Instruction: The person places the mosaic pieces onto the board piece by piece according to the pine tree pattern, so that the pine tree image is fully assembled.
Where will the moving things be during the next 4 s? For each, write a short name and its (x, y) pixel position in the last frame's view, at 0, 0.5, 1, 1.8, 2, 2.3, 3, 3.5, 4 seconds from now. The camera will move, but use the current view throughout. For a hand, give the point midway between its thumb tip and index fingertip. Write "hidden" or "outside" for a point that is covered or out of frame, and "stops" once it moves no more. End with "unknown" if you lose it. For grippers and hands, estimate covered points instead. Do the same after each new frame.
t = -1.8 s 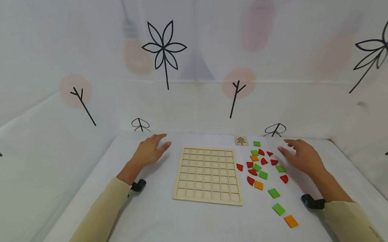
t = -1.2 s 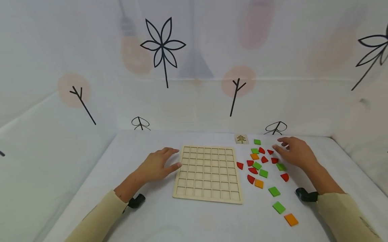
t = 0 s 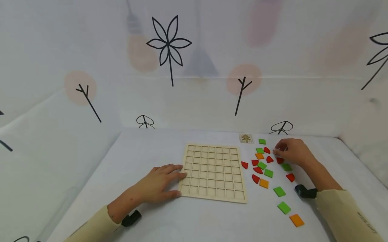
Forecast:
red triangle mosaic piece: (275, 151) (275, 152) (275, 152) (276, 152) (277, 152) (273, 150) (245, 148) (224, 147) (213, 147)
right hand: (282, 152) (281, 154) (280, 156) (281, 155) (281, 155) (278, 153) (251, 151) (231, 149) (218, 149)

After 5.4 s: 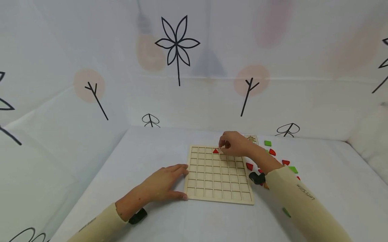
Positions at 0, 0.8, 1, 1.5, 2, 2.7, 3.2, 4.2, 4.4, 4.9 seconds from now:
red quarter-circle mosaic piece: (250, 166) (250, 166) (250, 166) (249, 165) (249, 165) (249, 165) (249, 162) (229, 154) (227, 153) (224, 154)
right hand: (227, 150) (254, 160) (258, 162) (254, 166) (254, 168) (255, 168) (253, 164) (237, 153) (235, 152) (232, 154)

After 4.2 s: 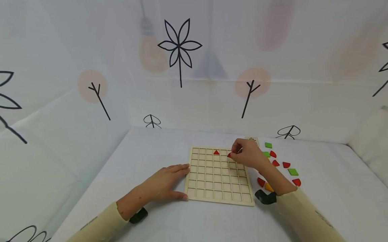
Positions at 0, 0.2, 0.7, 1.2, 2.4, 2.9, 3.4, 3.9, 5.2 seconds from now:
red quarter-circle mosaic piece: hidden hidden hidden (260, 165) (260, 165) (260, 165) (260, 165) (258, 163) (223, 156)
right hand: (238, 154) (236, 154) (232, 155) (230, 157) (250, 155) (262, 164) (264, 167) (261, 165) (230, 159)

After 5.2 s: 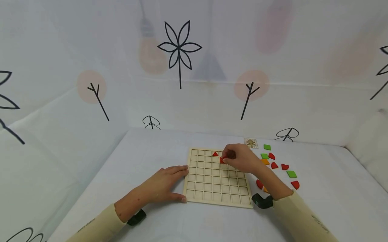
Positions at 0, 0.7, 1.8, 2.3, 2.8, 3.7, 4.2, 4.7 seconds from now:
red quarter-circle mosaic piece: (222, 158) (210, 158) stops
green square mosaic piece: (273, 179) (273, 179) (273, 179) (273, 179) (273, 178) (273, 177) (273, 177) (265, 174)
right hand: (229, 161) (217, 157) (215, 158) (224, 159) (247, 165) (277, 179) (277, 179) (271, 174)

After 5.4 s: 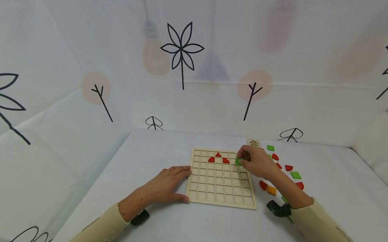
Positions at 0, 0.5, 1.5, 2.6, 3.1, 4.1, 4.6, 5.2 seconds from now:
green square mosaic piece: (239, 162) (221, 158) stops
right hand: (244, 161) (227, 157) (225, 159) (235, 165) (259, 162) (283, 166) (282, 168) (280, 167)

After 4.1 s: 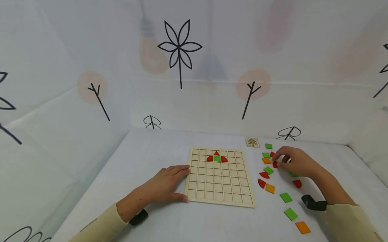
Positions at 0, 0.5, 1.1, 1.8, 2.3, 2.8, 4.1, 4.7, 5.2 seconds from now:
red quarter-circle mosaic piece: (275, 165) (275, 165) (273, 162) (257, 161) (247, 161) (237, 162) (233, 166) stops
right hand: (281, 164) (281, 167) (278, 166) (263, 162) (254, 162) (245, 162) (246, 162) (268, 152) (278, 153)

